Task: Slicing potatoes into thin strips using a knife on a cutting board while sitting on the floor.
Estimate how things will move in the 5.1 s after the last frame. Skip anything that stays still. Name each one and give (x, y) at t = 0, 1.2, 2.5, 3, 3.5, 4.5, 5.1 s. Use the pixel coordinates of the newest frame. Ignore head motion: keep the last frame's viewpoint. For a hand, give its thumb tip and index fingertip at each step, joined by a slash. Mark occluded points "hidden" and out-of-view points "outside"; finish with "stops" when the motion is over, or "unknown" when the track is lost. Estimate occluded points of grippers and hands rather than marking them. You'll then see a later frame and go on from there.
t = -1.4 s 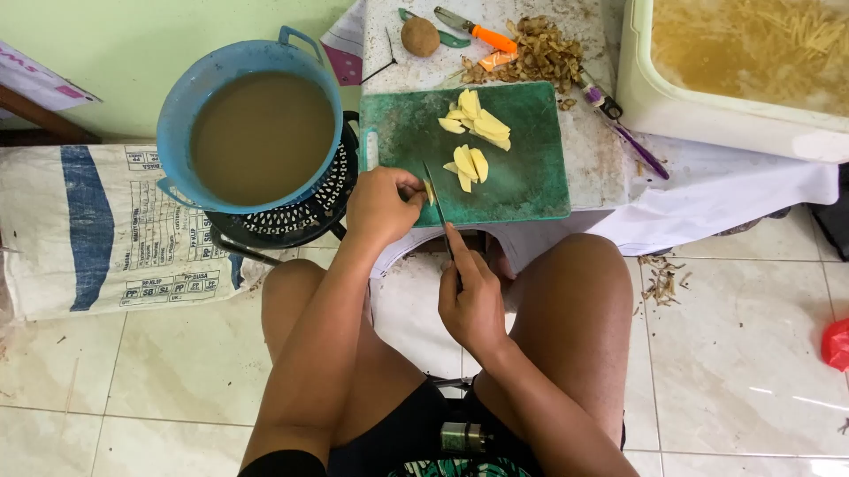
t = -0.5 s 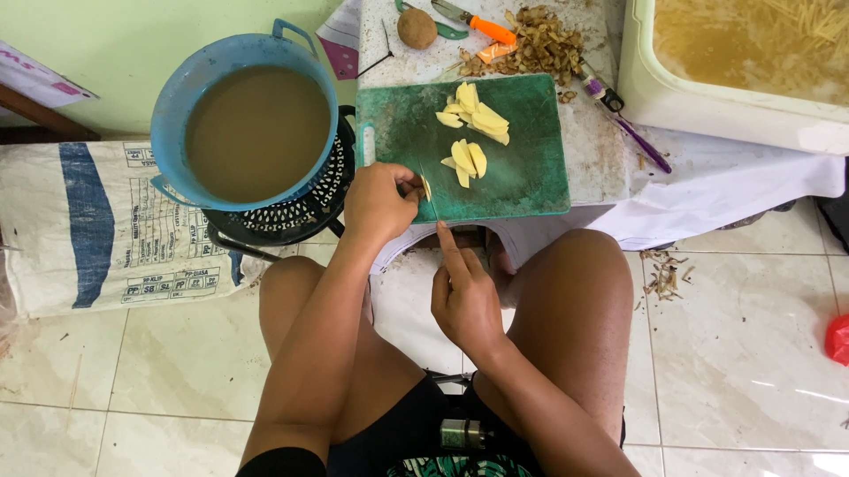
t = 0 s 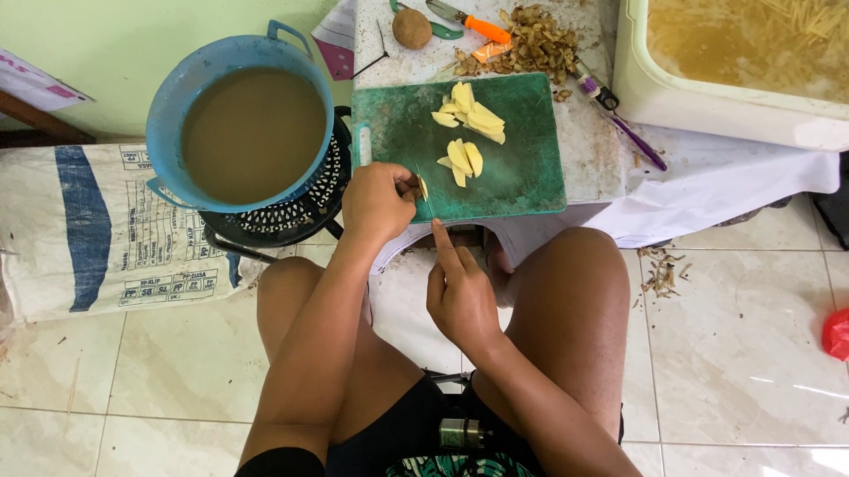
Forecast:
black-handled kitchen knife: (435, 225) (434, 213) (441, 223) (441, 234) (494, 210) (525, 200) (537, 190)
peeled potato wedge: (474, 159) (474, 159) (474, 159) (474, 159) hidden hidden (482, 135)
left hand: (408, 197)/(414, 187) (410, 196)/(413, 189) (423, 186)/(396, 144) (420, 166)/(393, 131) (422, 198)/(415, 189) (469, 172)/(486, 155) (477, 141)/(487, 129)
right hand: (444, 264)/(432, 220) (441, 254)/(435, 211) (454, 265)/(435, 231) (449, 269)/(445, 234) (510, 246)/(503, 221) (537, 238)/(534, 213) (549, 237)/(548, 214)

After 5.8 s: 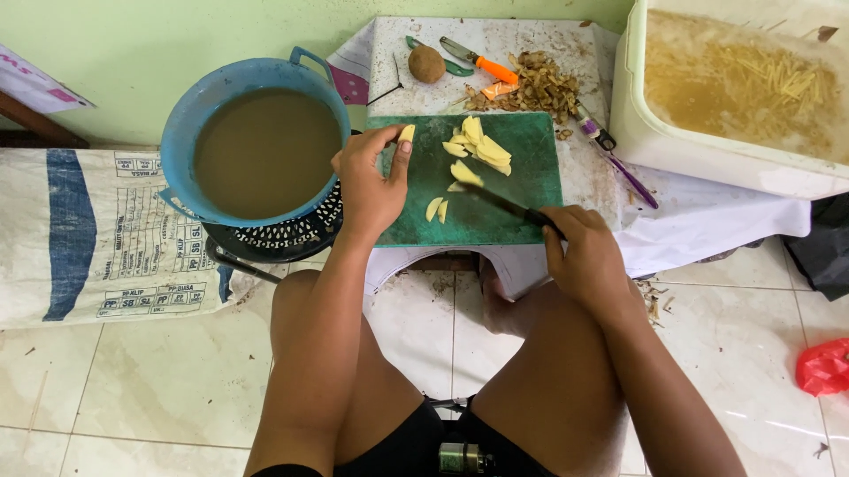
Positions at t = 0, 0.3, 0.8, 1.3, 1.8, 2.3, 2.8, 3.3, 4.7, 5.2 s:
black-handled kitchen knife: (519, 209) (503, 216) (516, 169) (498, 213) (487, 166) (495, 152) (470, 223) (454, 233) (448, 231) (447, 231)
small peeled potato piece: (436, 209) (436, 209) (436, 209) (436, 209) (427, 169) (437, 140) (437, 140) (437, 140) hidden hidden
peeled potato wedge: (406, 135) (409, 135) (403, 136) (398, 134) (396, 134) (405, 144) (418, 185) (434, 200) stops
small pile of potato slices: (464, 175) (463, 175) (477, 146) (479, 150) (479, 150) (481, 153) (488, 153) (488, 153) hidden hidden
left hand: (405, 140)/(408, 126) (406, 139)/(411, 126) (403, 140)/(408, 126) (398, 139)/(401, 124) (394, 139)/(399, 125) (404, 150)/(406, 139) (424, 191)/(414, 183) (424, 203)/(425, 193) stops
right hand: (547, 226)/(539, 211) (530, 229)/(524, 216) (550, 189)/(542, 174) (531, 206)/(515, 198) (508, 175)/(499, 163) (526, 169)/(520, 157) (482, 253)/(480, 238) (464, 263)/(460, 230) (455, 275)/(449, 231) (452, 277)/(448, 231)

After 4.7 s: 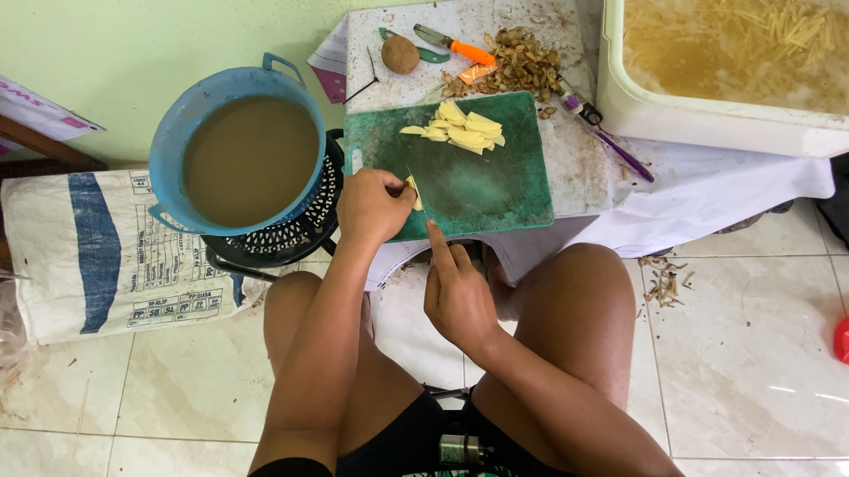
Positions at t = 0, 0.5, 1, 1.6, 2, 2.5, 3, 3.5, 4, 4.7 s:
black-handled kitchen knife: (428, 223) (427, 223) (428, 223) (427, 221) (426, 217) (431, 231) (427, 220) (432, 231) (427, 222) (438, 243)
right hand: (440, 268)/(428, 223) (437, 269)/(427, 223) (436, 268)/(427, 223) (436, 268)/(427, 222) (433, 260)/(424, 215) (441, 278)/(430, 231) (433, 261)/(425, 216) (445, 277)/(433, 233) (430, 261)/(426, 217) (451, 289)/(441, 246)

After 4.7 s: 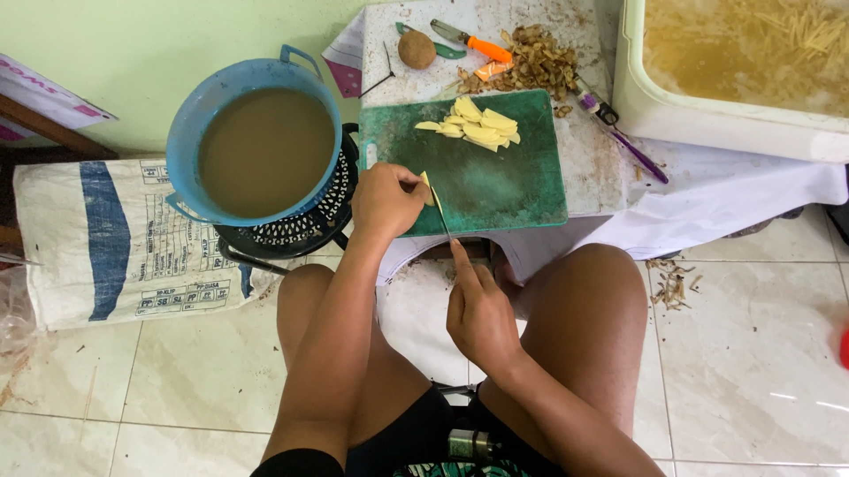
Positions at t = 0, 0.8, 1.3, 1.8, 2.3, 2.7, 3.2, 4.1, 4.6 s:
black-handled kitchen knife: (450, 237) (466, 223) (471, 221) (448, 217) (440, 222) (439, 223) (438, 220) (436, 210) (435, 210)
left hand: (418, 188)/(418, 184) (437, 181)/(417, 188) (428, 172)/(415, 194) (412, 187)/(414, 187) stops
right hand: (462, 283)/(453, 240) (472, 266)/(459, 228) (473, 264)/(465, 226) (458, 261)/(448, 219) (449, 265)/(440, 221) (448, 268)/(440, 223) (446, 266)/(441, 219) (442, 255)/(438, 209) (440, 254)/(437, 207)

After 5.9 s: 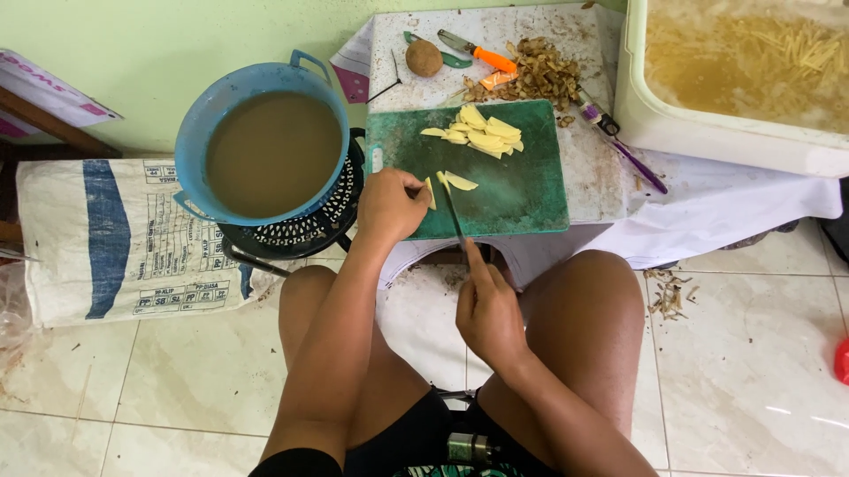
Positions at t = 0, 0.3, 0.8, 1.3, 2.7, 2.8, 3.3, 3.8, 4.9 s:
black-handled kitchen knife: (462, 236) (475, 235) (494, 231) (449, 224) (440, 222) (440, 219) (438, 211) (436, 205) (449, 250)
right hand: (474, 282)/(468, 239) (488, 273)/(481, 233) (518, 265)/(505, 231) (457, 277)/(453, 227) (444, 274)/(445, 223) (443, 270)/(444, 221) (438, 260)/(441, 211) (437, 250)/(441, 203) (459, 306)/(453, 256)

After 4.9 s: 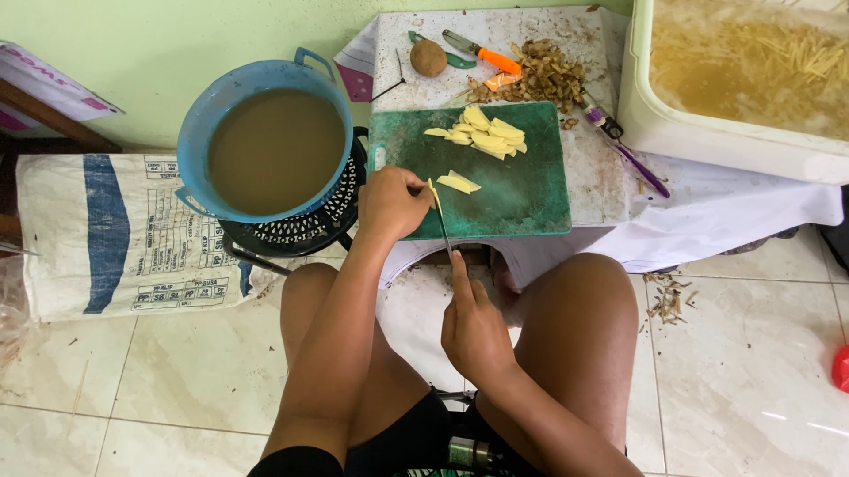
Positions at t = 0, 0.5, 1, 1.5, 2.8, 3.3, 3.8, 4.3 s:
black-handled kitchen knife: (451, 249) (471, 237) (480, 234) (478, 235) (442, 229) (447, 225) (442, 226) (440, 223)
left hand: (421, 193)/(424, 190) (425, 195)/(425, 193) (448, 182)/(425, 196) (455, 179)/(423, 199) (418, 196)/(421, 187) stops
right hand: (459, 304)/(455, 255) (485, 286)/(473, 241) (494, 277)/(476, 240) (490, 279)/(473, 241) (448, 267)/(443, 227) (453, 267)/(447, 225) (449, 271)/(443, 226) (444, 270)/(442, 224)

